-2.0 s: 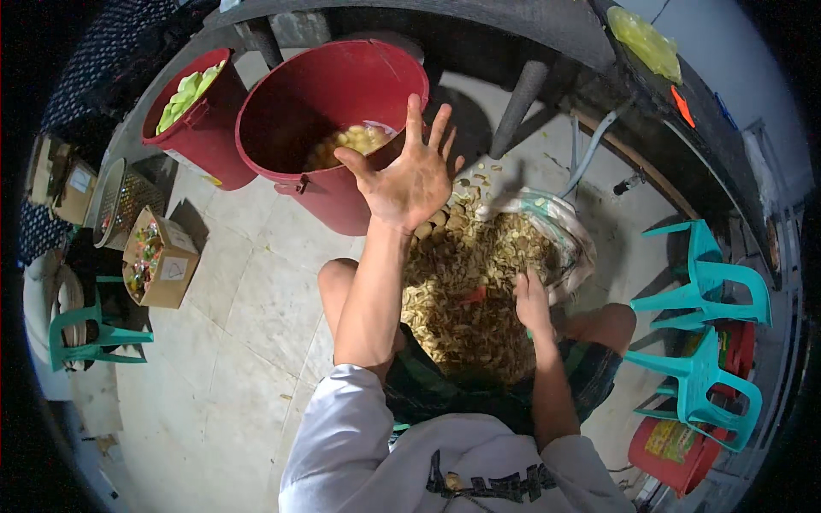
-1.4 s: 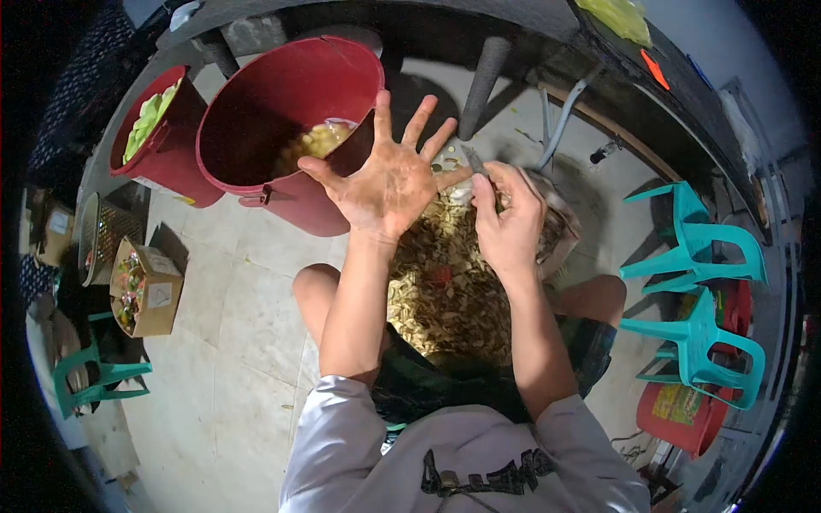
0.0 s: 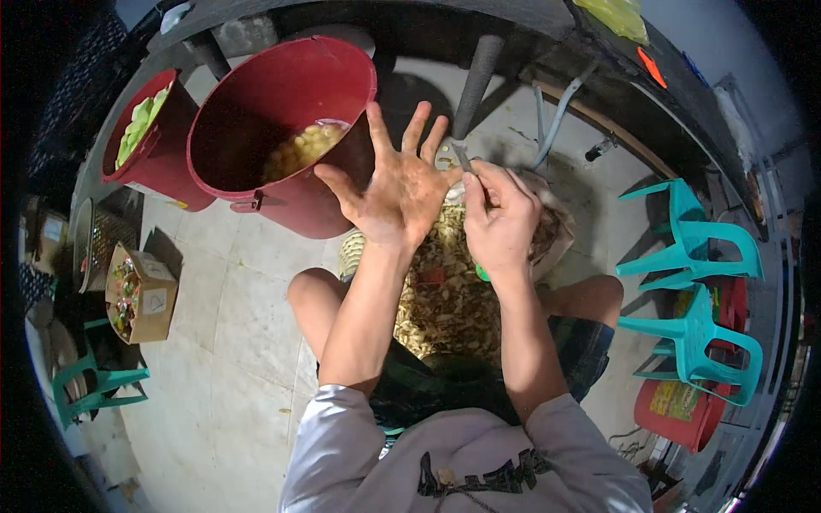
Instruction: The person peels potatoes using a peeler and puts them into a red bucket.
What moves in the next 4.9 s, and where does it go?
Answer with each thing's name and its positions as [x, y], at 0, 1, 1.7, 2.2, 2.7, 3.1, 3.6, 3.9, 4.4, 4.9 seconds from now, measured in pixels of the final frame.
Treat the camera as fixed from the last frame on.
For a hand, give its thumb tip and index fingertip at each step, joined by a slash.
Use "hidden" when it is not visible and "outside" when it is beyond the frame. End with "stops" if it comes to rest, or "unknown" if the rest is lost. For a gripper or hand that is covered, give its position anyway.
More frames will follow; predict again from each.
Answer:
green-handled knife: [472, 192] [477, 209] [496, 224] [492, 238] [513, 233] [507, 213] [522, 206] [513, 206] [520, 203] [534, 218]
left hand: [306, 177]/[380, 102] [339, 189]/[379, 100] [419, 204]/[399, 102] [485, 234]/[427, 110] [461, 218]/[409, 105] [467, 260]/[412, 109] [462, 246]/[401, 109] [439, 224]/[402, 107] [417, 200]/[404, 105] [427, 185]/[417, 112]
right hand: [472, 179]/[474, 167] [479, 178]/[478, 164] [492, 179]/[486, 174] [486, 192]/[481, 181] [506, 185]/[507, 174] [506, 184]/[506, 174] [521, 180]/[523, 169] [513, 184]/[515, 171] [517, 182]/[521, 169] [535, 185]/[531, 179]

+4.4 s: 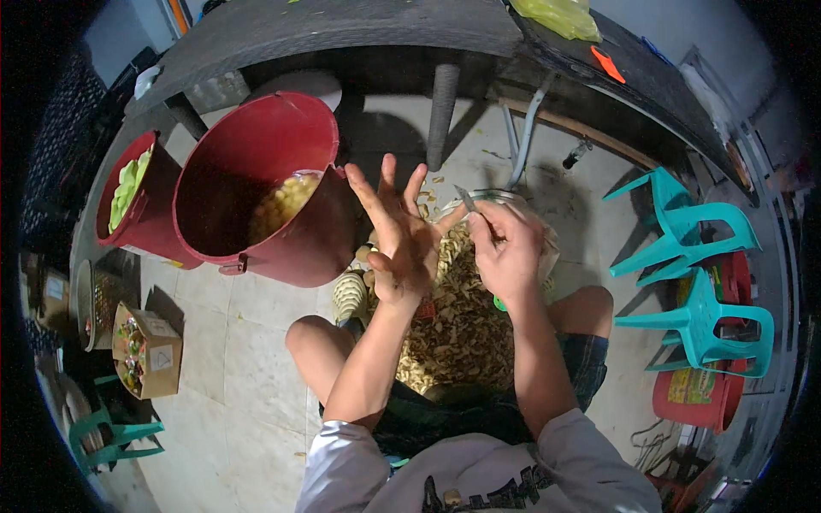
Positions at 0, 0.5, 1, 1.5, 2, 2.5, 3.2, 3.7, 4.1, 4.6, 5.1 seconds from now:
orange peeler: [426, 308] [426, 308] [426, 308] [426, 308] [426, 308] [426, 308] [426, 308] [419, 312] [426, 309] [435, 292] [555, 232]
green-handled knife: [481, 239] [501, 248] [498, 259] [469, 266] [455, 267] [466, 272] [444, 334] [425, 324] [433, 306] [445, 284] [574, 219]
left hand: [362, 265]/[351, 166] [374, 247]/[367, 168] [264, 207]/[280, 160] [228, 210]/[247, 180] [224, 212]/[242, 188] [222, 211]/[242, 188] [208, 221]/[237, 187] [216, 207]/[238, 183] [216, 211]/[239, 186] [241, 201]/[270, 173] [453, 264]/[447, 257]
right hand: [476, 218]/[478, 205] [497, 216]/[494, 210] [488, 221]/[486, 219] [447, 244]/[450, 240] [436, 250]/[435, 227] [440, 267]/[449, 235] [431, 326]/[430, 315] [418, 314]/[412, 311] [432, 309]/[437, 300] [454, 292]/[450, 280] [574, 221]/[575, 213]

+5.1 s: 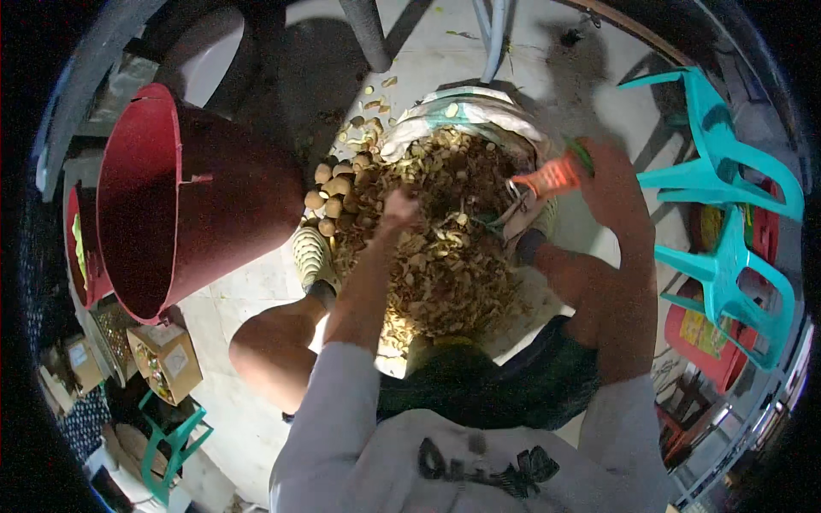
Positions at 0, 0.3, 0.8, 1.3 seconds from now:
orange peeler: [546, 180] [551, 158] [505, 185] [303, 403]
green-handled knife: [579, 154] [587, 164] [551, 164] [379, 213]
unpeeled brown potato: hidden hidden [435, 174] [276, 215]
left hand: [418, 199]/[411, 187] [463, 180]/[459, 167] [437, 165]/[435, 152] [300, 249]/[263, 182]
right hand: [579, 160]/[581, 142] [585, 173]/[581, 157] [534, 200]/[546, 166] [379, 243]/[377, 203]

